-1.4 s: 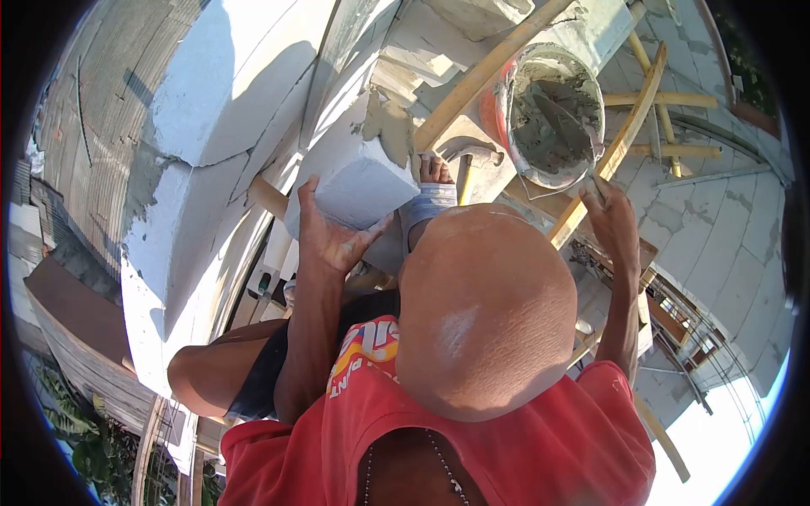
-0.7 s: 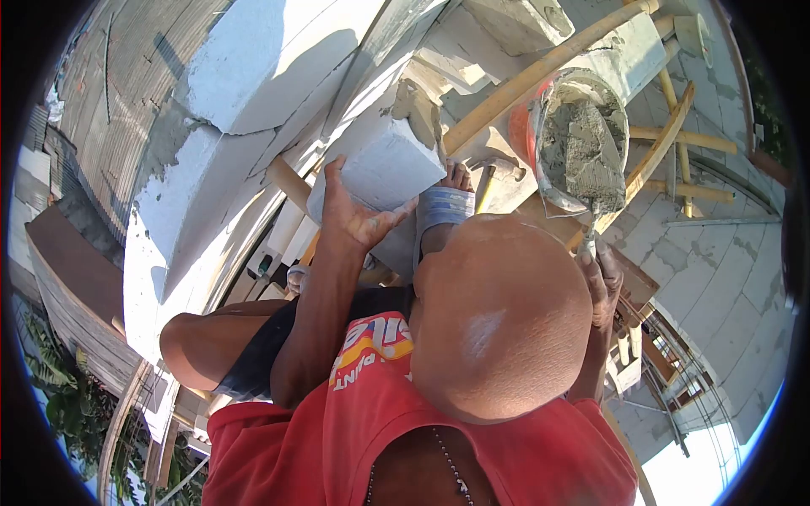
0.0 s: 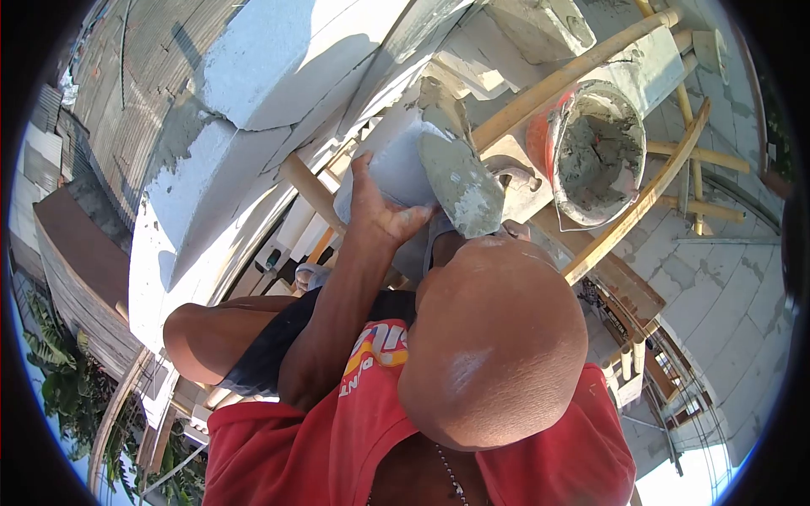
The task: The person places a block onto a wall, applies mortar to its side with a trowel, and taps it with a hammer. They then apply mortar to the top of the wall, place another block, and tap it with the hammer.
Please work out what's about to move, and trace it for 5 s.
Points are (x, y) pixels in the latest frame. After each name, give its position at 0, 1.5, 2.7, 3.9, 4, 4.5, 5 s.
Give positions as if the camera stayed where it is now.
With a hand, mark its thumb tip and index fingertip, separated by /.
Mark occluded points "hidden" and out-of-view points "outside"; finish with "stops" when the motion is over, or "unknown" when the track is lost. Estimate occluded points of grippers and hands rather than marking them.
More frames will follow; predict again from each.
white concrete block: (399, 152) (349, 221) (708, 186) (624, 4) (616, 6) outside outside
wooden-handled trowel: (462, 190) (616, 179) stops
left hand: (368, 142)/(411, 143) (345, 211)/(317, 229) (623, 162)/(710, 40) (573, 6)/(578, 12) (566, 6)/(566, 11) outside/(545, 4) outside/(542, 2)
right hand: (489, 238)/(515, 216) (479, 145)/(427, 110) unknown

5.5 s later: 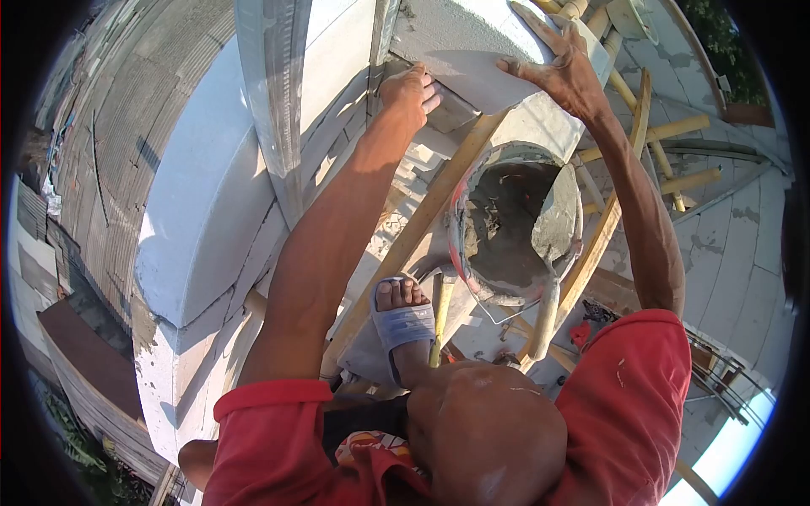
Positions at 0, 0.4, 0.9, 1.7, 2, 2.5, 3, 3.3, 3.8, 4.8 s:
white concrete block: (468, 51) (469, 56) (464, 50) (459, 46) (451, 48) (459, 41) (460, 53) (463, 63) (468, 62) (486, 58)
left hand: (422, 64)/(423, 70) (422, 67)/(423, 69) (419, 68)/(418, 71) (383, 64)/(375, 50) (376, 65)/(371, 53) (394, 65)/(388, 57) (398, 132)/(396, 131) (397, 90)/(401, 94) unknown
right hand: (502, 78)/(520, 22) (479, 60)/(485, 8) (468, 52)/(476, 8) (472, 44)/(478, 9) (474, 42)/(479, 11) (476, 38)/(484, 12) (476, 35)/(484, 15) (471, 39)/(479, 21) unknown

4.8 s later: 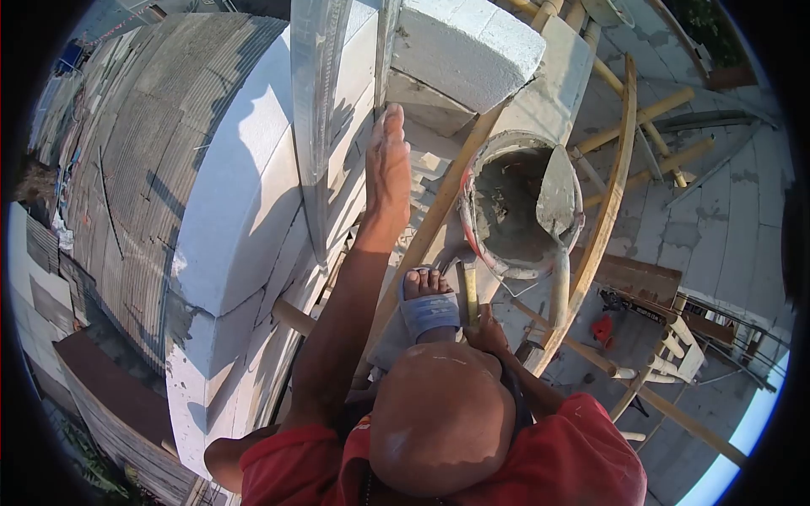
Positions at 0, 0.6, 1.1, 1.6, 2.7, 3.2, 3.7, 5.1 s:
white concrete block: (466, 51) (466, 51) (466, 51) (481, 44) (441, 52) (483, 41) (470, 60) (470, 60)
yellow-handled claw hammer: (470, 293) (469, 292) (534, 235) outside (487, 2) (612, 41) (640, 101) (611, 76)
left hand: (392, 110)/(387, 114) (418, 55)/(402, 67) (423, 33)/(402, 52) (461, 17)/(407, 55) (438, 14)/(438, 38) (440, 13)/(428, 42) (432, 144)/(424, 151) (385, 119)/(401, 127)
right hand: (461, 329)/(479, 312) (464, 330)/(471, 317) (521, 299)/(507, 286) (592, 25)/(571, 42) (498, 19)/(501, 37) (628, 72)/(600, 76) (650, 145)/(626, 137) (619, 92)/(607, 95)

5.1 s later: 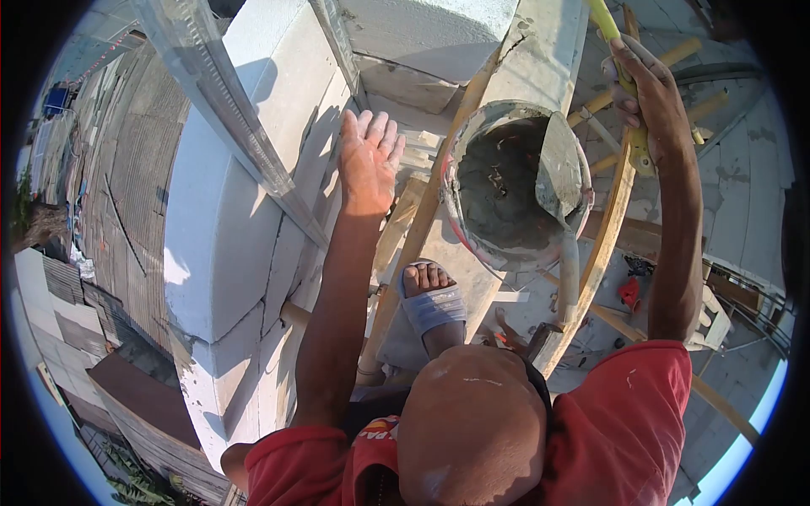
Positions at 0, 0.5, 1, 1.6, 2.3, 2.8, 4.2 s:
white concrete block: (428, 32) (428, 32) (428, 32) (428, 32) hidden hidden (420, 10)
yellow-handled claw hammer: (605, 23) (538, 25) (535, 30) (536, 30) (563, 10) (549, 23) (534, 65)
left hand: (344, 115)/(372, 116) (362, 44)/(401, 64) (357, 48)/(397, 69) (373, 26)/(386, 54) unknown
right hand: (617, 42)/(603, 47) (565, 39)/(554, 48) (558, 43)/(551, 52) (554, 43)/(544, 50) (582, 32)/(567, 34) (574, 48)/(560, 54) outside/(354, 434)

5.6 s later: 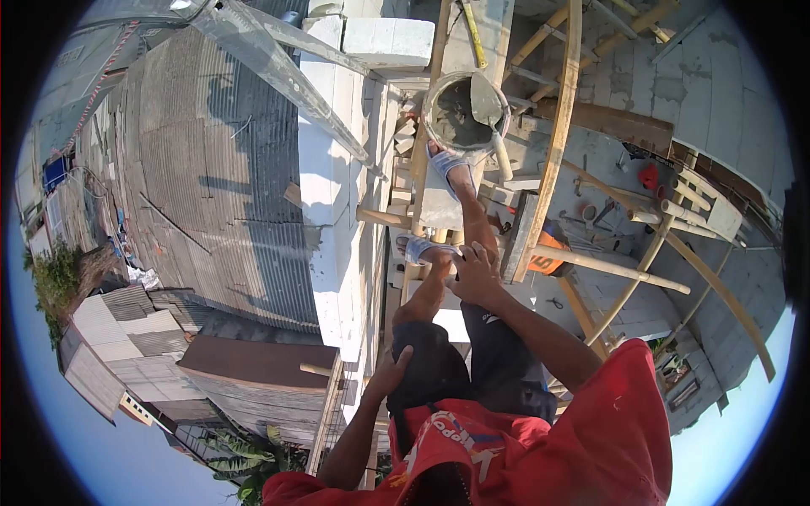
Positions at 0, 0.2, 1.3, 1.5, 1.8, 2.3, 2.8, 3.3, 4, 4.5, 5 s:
yellow-handled claw hammer: (473, 32) (473, 32) (473, 32) (473, 32) (473, 32) (473, 32) (473, 32) (481, 18) outside outside outside
left hand: (408, 346)/(396, 344) (418, 277)/(396, 270) (417, 53)/(378, 37) (417, 54)/(378, 37) (417, 58)/(379, 37) (420, 55)/(380, 34) (399, 76)/(390, 73) (378, 64)/(372, 70) (398, 18)/(369, 71) stops
right hand: (446, 283)/(453, 253) (449, 268)/(457, 243) (460, 242)/(470, 222) (459, 242)/(469, 223) (462, 236)/(471, 220) (477, 189)/(482, 184) (481, 44)/(489, 37) (489, 43)/(499, 36) (440, 1)/(445, 12) (410, 6)/(415, 14) (407, 7)/(413, 15)

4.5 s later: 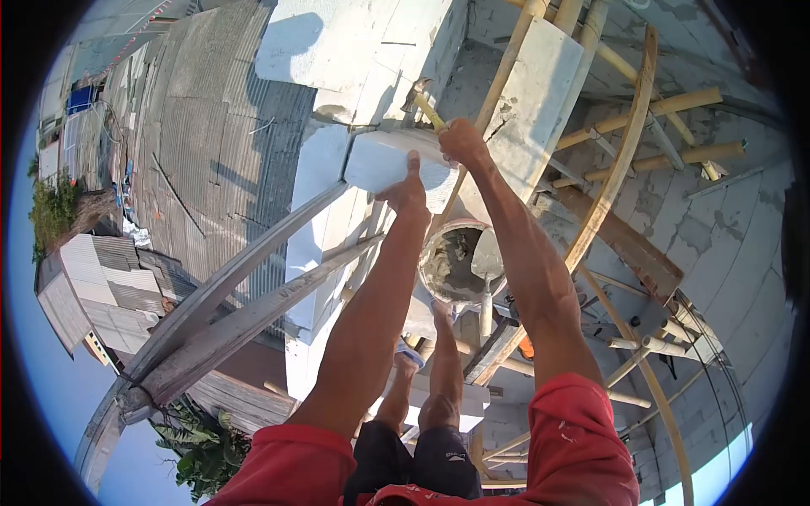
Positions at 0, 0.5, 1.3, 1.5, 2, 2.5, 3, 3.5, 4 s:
white concrete block: (397, 164) (398, 167) (398, 166) (399, 165) (397, 165) (417, 176) (414, 181) (400, 174) (400, 170)
yellow-handled claw hammer: (430, 114) (426, 110) (421, 125) (445, 117) (448, 136) (470, 144) (458, 161) (460, 169) (397, 197)
left hand: (416, 155)/(373, 204) (416, 154)/(375, 202) (417, 153)/(371, 200) (417, 152)/(371, 201) (408, 152)/(378, 191) (413, 177)/(375, 178) (412, 182)/(371, 185) (409, 183)/(378, 181) (411, 186)/(381, 181)
right hand: (439, 132)/(442, 142) (435, 132)/(440, 141) (437, 137)/(444, 149) (459, 133)/(466, 150) (473, 150)/(482, 170) (489, 160)/(498, 178) (480, 179)/(491, 195) (469, 199)/(478, 209) (434, 249)/(439, 225)

